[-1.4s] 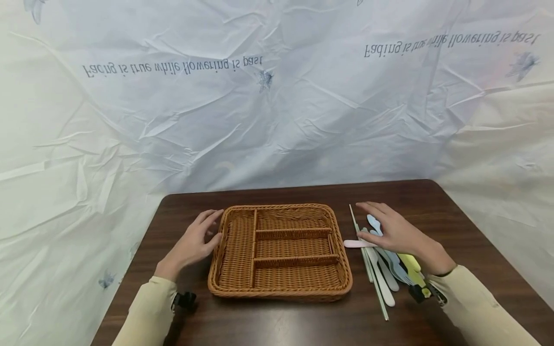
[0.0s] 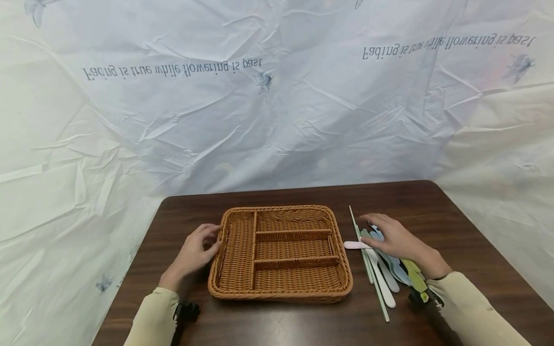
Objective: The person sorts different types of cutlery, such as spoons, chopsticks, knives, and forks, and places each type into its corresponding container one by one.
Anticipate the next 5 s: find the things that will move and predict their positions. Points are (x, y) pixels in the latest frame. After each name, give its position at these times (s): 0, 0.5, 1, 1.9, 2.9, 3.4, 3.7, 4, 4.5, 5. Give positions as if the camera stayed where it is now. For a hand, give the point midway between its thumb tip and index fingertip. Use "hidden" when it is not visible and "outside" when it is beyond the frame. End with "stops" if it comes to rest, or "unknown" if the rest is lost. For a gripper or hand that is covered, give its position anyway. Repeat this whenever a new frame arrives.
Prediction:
pink plastic fork: (363, 245) (363, 245) (363, 244) (367, 235) (353, 222) (336, 229) (323, 237) (315, 245) (302, 275) (302, 275)
right hand: (364, 230) (361, 239) (358, 247) (363, 238) (346, 225) (326, 232) (313, 240) (304, 249) (294, 257) (300, 248)

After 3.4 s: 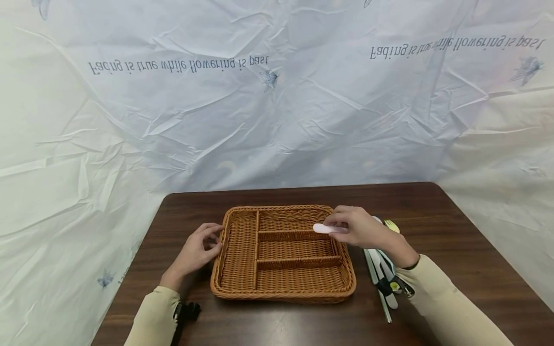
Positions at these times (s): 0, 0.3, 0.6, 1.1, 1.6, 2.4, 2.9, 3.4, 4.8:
pink plastic fork: (339, 230) (327, 237) (318, 245) (304, 275) stops
yellow plastic fork: (394, 228) (394, 228) (394, 228) (394, 228) (394, 228) (394, 228) (394, 228) (394, 228) (403, 244)
right hand: (330, 233) (317, 240) (307, 249) (297, 257) (303, 248) (343, 217) (363, 209) (378, 208) (390, 227)

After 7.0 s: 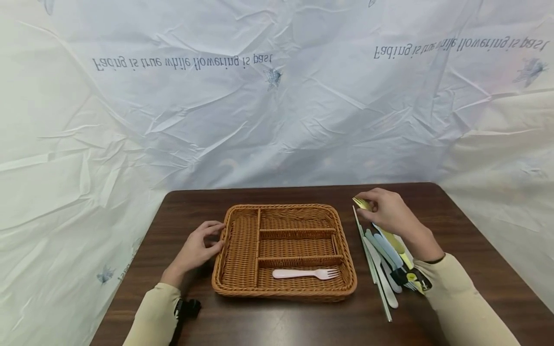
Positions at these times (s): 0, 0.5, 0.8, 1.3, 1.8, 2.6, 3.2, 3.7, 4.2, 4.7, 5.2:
yellow plastic fork: (382, 225) (363, 222) (345, 223) (324, 241) (307, 257) (299, 283) stops
right hand: (361, 206) (345, 209) (329, 216) (306, 237) (290, 256) (284, 268) (289, 257) (303, 240) (321, 227) (348, 213) (368, 208)

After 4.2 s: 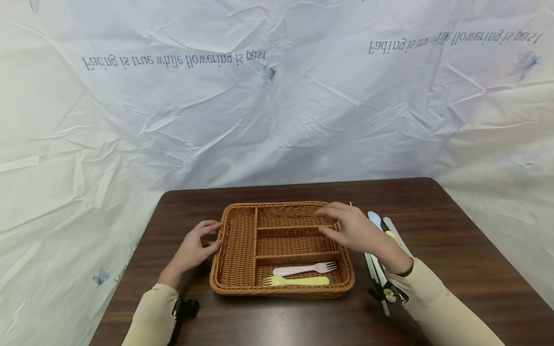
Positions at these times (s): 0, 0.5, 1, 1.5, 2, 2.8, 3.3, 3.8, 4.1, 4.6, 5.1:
right hand: (318, 224) (345, 210) (365, 205) (381, 207) (386, 211) (380, 230) (379, 235) (378, 235) (376, 235) (376, 233) (375, 226)

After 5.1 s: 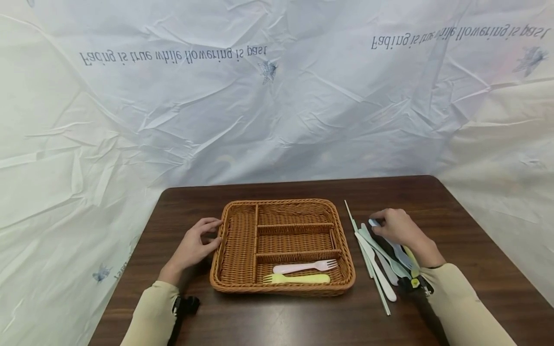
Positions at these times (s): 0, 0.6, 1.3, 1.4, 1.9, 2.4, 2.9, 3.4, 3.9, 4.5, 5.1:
blue plastic fork: (390, 243) (382, 234) (361, 227) (357, 226) (340, 226) (325, 232) (314, 242) (307, 277) stops
right hand: (376, 224) (365, 214) (343, 206) (339, 205) (321, 206) (304, 214) (291, 225) (287, 241) (288, 238) (306, 222) (327, 212)

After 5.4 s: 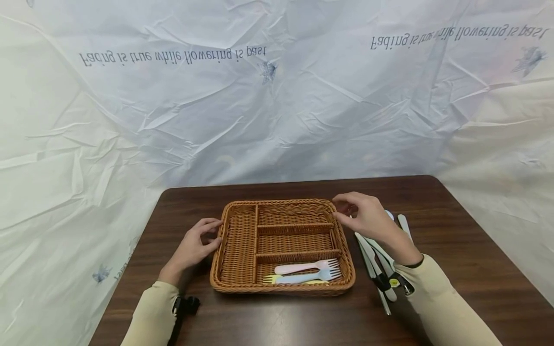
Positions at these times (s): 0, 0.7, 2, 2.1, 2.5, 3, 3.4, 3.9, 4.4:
right hand: (336, 210) (347, 213) (357, 228) (357, 229) (361, 230) (365, 233) (366, 233) (366, 233) (363, 224)

